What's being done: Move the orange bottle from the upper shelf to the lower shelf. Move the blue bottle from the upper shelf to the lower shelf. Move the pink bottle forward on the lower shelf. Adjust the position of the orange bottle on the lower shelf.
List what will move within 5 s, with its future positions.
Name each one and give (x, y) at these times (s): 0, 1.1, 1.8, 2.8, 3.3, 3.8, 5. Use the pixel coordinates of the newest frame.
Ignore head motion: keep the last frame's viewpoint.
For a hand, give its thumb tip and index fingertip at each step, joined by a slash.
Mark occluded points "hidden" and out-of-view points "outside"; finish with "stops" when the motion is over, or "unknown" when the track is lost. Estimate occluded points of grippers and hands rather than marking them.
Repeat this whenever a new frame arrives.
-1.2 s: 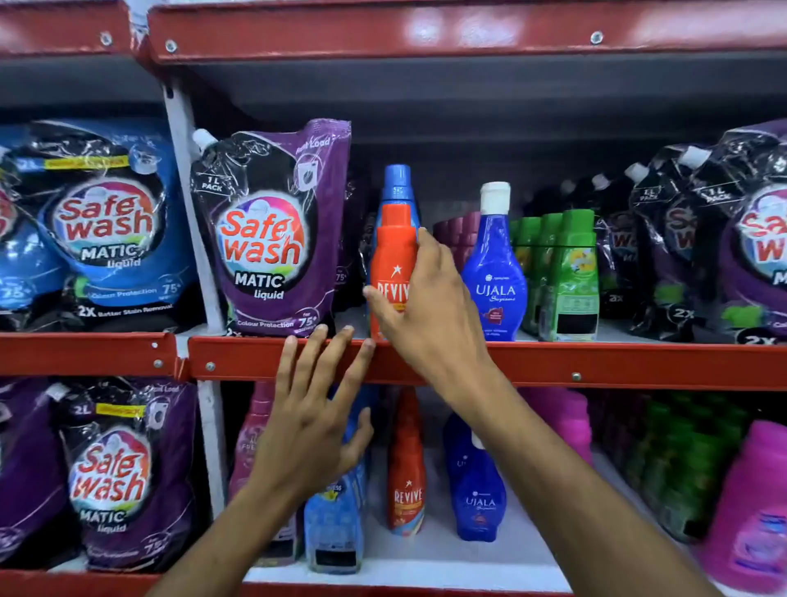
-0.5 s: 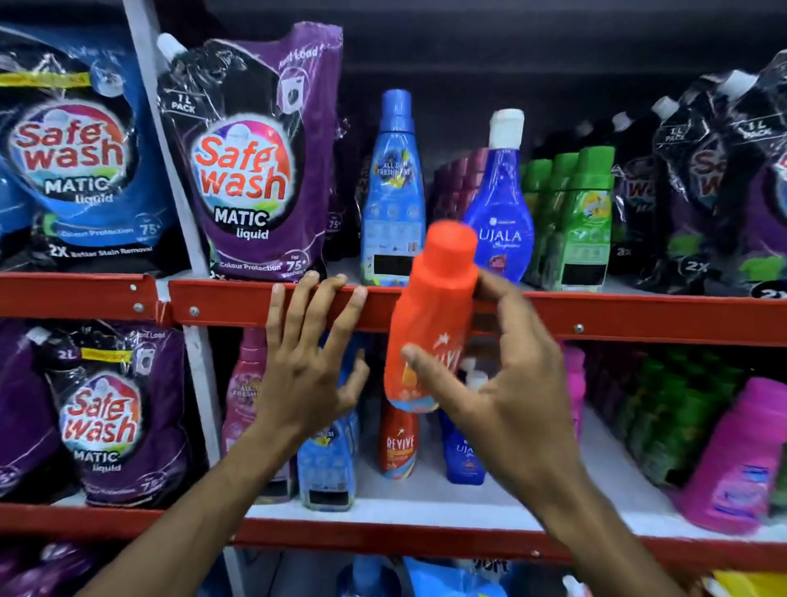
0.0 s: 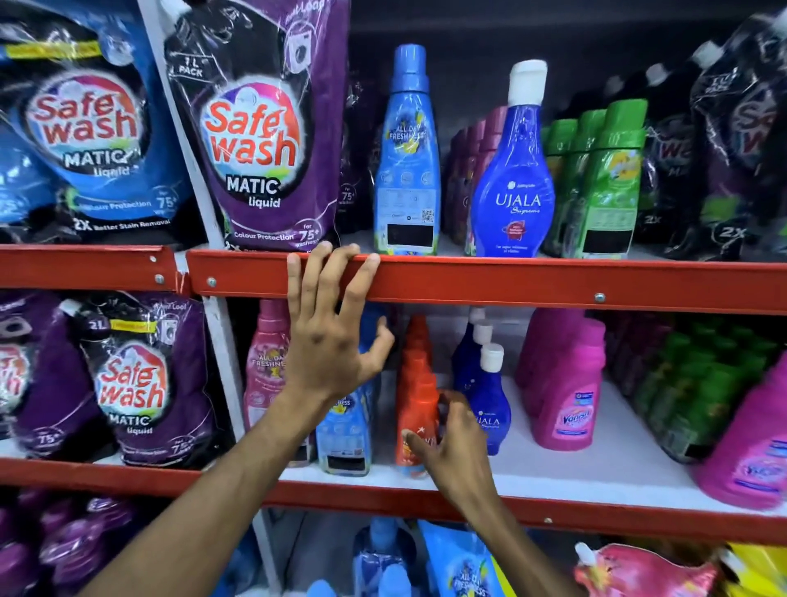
blue Ujala bottle with white cap: (515, 170) (512, 165) (568, 336) (490, 423) stops
pink Vanish bottle: (757, 441) (757, 441) (757, 441) (757, 441) (757, 441) (706, 417) (600, 419)
left hand: (375, 310)/(365, 251) (440, 333)/(452, 254) (440, 323)/(451, 252) (506, 407)/(511, 329) (552, 571)/(556, 503) (544, 575)/(556, 500) (409, 475)/(401, 446)
right hand: (402, 435)/(430, 400) (464, 223)/(565, 147) (506, 383)/(589, 309) (508, 458)/(552, 411) (710, 478)/outside (653, 464)/(735, 448) (451, 467)/(454, 431)

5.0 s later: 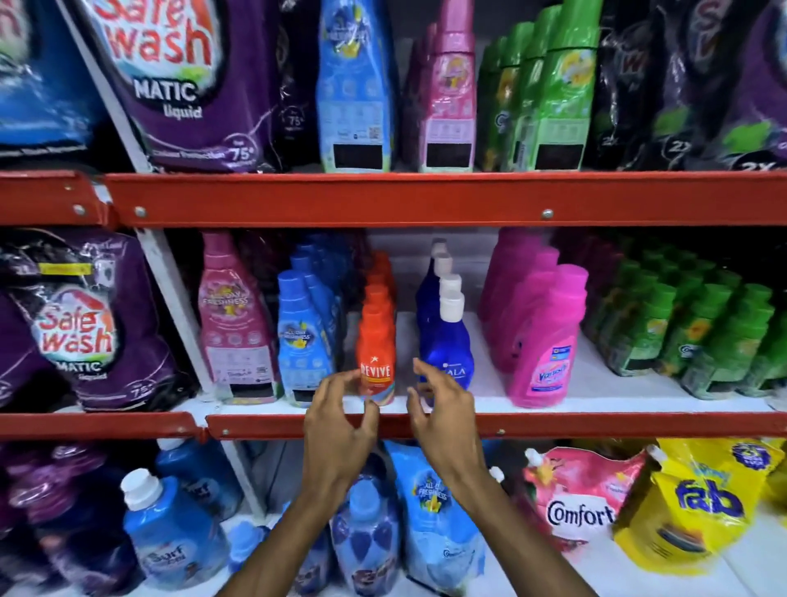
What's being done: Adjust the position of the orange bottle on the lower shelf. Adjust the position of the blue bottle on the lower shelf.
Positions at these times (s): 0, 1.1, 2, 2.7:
left hand: (370, 400)/(363, 374) (365, 395)/(349, 367) (432, 384)/(427, 367) (515, 393)/(508, 370)
right hand: (411, 390)/(414, 358) (407, 396)/(403, 374) (470, 381)/(472, 363) (578, 393)/(590, 367)

